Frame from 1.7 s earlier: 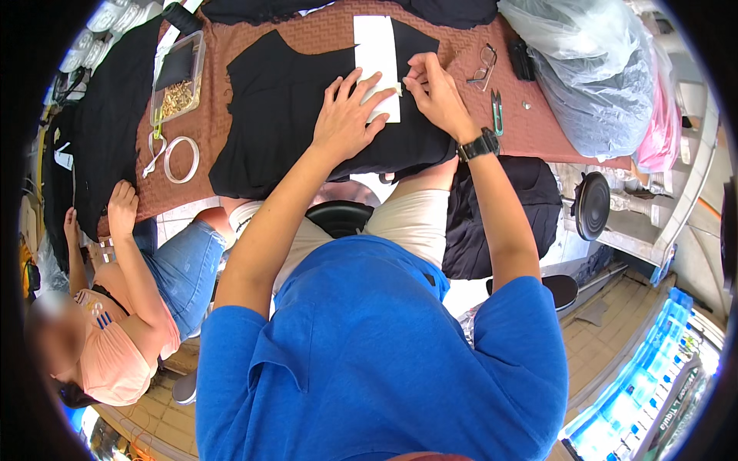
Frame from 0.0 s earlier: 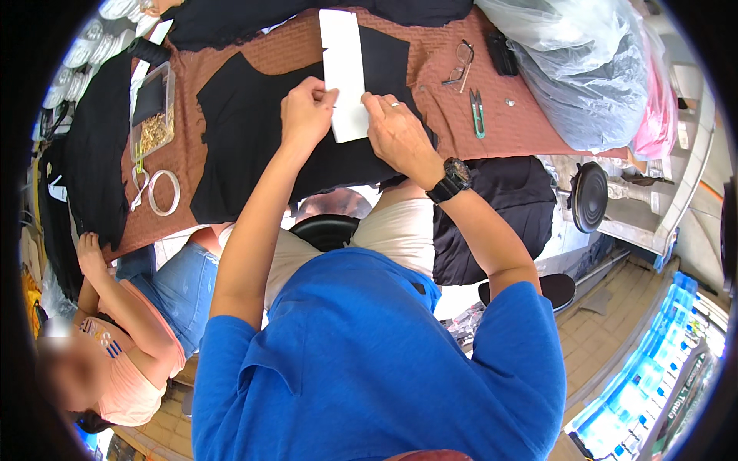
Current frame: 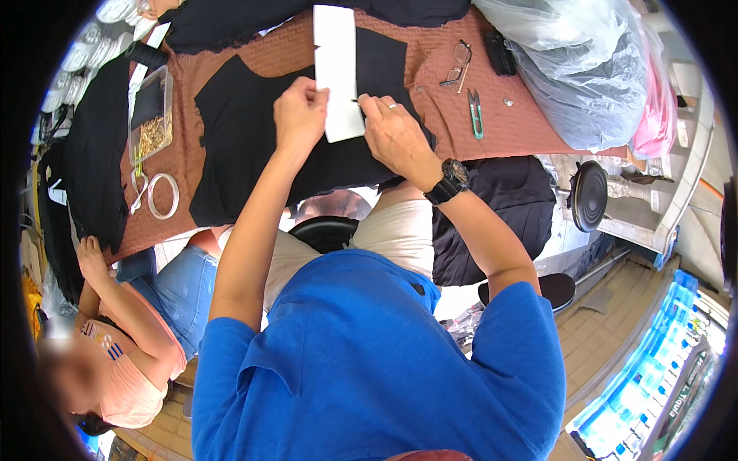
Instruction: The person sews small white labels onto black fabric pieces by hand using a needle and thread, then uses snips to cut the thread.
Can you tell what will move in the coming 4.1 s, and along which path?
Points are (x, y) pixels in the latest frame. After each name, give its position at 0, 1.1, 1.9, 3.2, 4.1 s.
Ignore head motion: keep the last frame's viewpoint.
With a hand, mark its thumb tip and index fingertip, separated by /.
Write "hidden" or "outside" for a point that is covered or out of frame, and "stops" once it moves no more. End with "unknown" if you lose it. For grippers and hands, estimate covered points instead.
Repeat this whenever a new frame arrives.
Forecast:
white notched paper template: (338, 73) (455, 24) stops
left hand: (326, 89)/(318, 89) (349, 112)/(359, 104) (356, 124)/(365, 109) (364, 126)/(366, 110) (364, 125)/(369, 107)
right hand: (374, 124)/(366, 105) (357, 146)/(358, 127) (381, 96)/(384, 87) (366, 99)/(378, 90) (424, 65)/(431, 51)

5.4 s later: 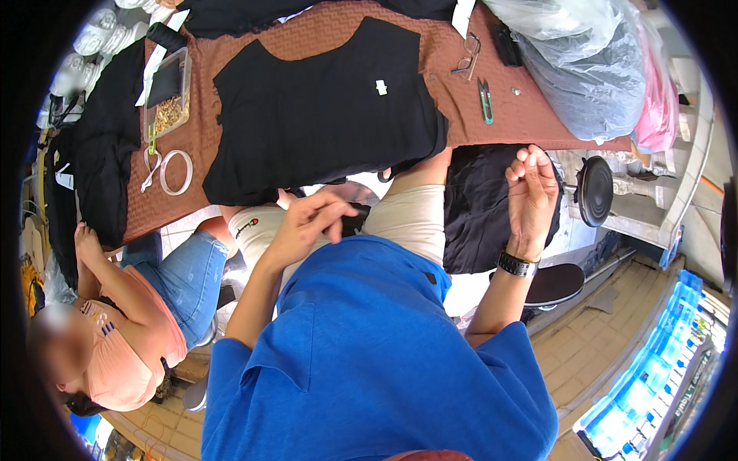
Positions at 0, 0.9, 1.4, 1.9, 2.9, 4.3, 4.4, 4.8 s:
black fabric garment: (325, 115) (325, 115) (330, 119) (325, 70) (328, 97) stops
small white label with gold tag: (381, 88) (381, 88) (390, 55) (386, 83) (379, 142) (372, 115) (374, 115) (373, 129)
sewing needle with thread: hidden hidden hidden hidden hidden (400, 89) (400, 95) (435, 79)
left hand: (342, 205)/(353, 216) (262, 155)/(257, 143) (213, 53)/(211, 61) unknown
right hand: (534, 160)/(530, 148) (527, 124)/(527, 121) (439, 39)/(444, 43) outside (664, 305)/(676, 292) (399, 92)/(397, 94) (399, 101)/(398, 102) (428, 89)/(423, 86)

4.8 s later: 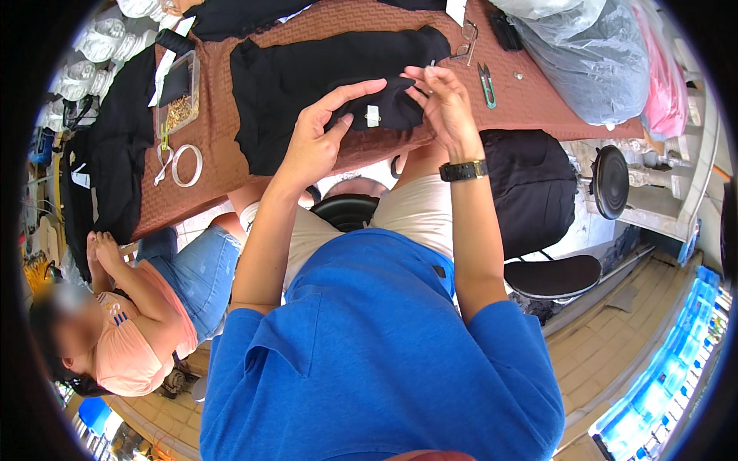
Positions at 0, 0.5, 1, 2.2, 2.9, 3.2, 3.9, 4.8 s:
black fabric garment: (329, 88) (328, 95) (327, 97) (329, 102) (330, 103) (330, 102) (326, 103) (332, 106)
small white label with gold tag: (372, 115) (358, 109) (371, 125) (371, 132) (373, 136) (376, 136) (363, 134) (374, 132)
sewing needle with thread: (431, 65) hidden hidden hidden hidden (393, 133) hidden (407, 136)
left hand: (355, 122)/(382, 87) (334, 125)/(356, 77) (371, 128)/(365, 89) (371, 137)/(365, 95) (375, 138)/(368, 95) (374, 138)/(367, 99) (364, 137)/(359, 96) (373, 139)/(364, 94)
right hand: (425, 75)/(420, 73) (388, 122)/(370, 101) (391, 124)/(378, 102) (396, 146)/(384, 124) (396, 143)/(390, 118) (403, 134)/(402, 118) (706, 248)/(697, 226) (422, 143)/(418, 135)

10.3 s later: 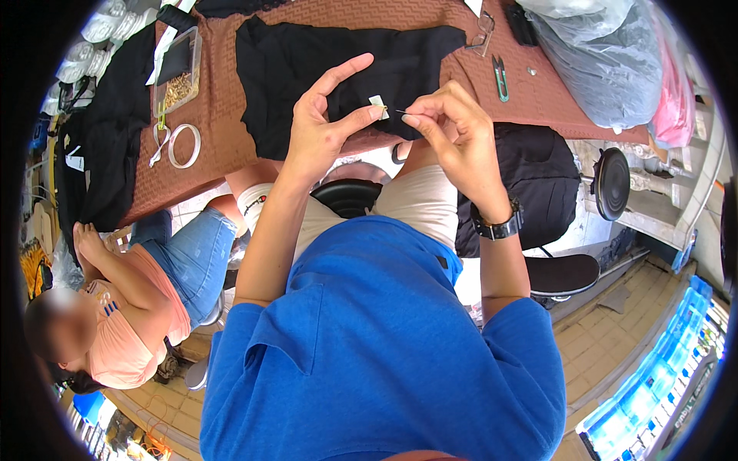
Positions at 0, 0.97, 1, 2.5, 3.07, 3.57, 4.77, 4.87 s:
small white label with gold tag: (378, 107) (385, 110) (385, 110) (390, 118) (381, 99) stops
left hand: (382, 112)/(371, 63) (386, 114)/(377, 66) (387, 115)/(377, 67) (390, 120)/(384, 74) (382, 103)/(371, 63) (385, 102)/(374, 62) stops
right hand: (415, 118)/(415, 112) (415, 117)/(406, 106) (415, 117)/(406, 106) (408, 120)/(407, 106) (399, 109)/(395, 103) (397, 105)/(398, 100) unknown

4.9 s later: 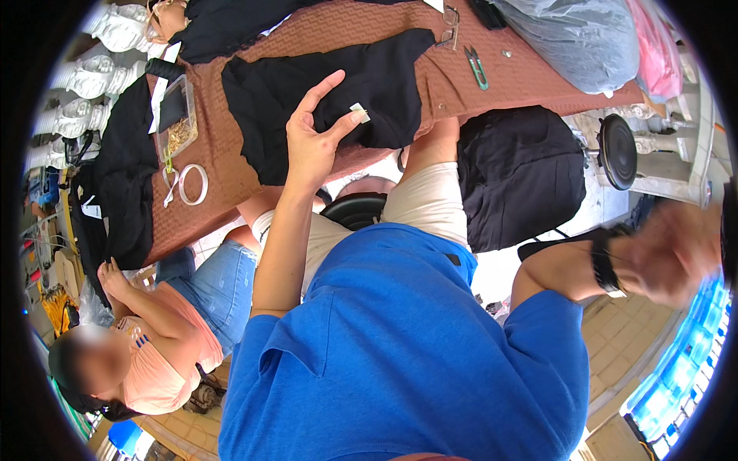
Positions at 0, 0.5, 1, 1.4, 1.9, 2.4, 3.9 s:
right hand: (684, 195)/(693, 197) (387, 114)/(380, 107) (385, 114)/(373, 105) (387, 113)/(373, 106) (383, 116)/(376, 109) (381, 114)/(378, 106) unknown

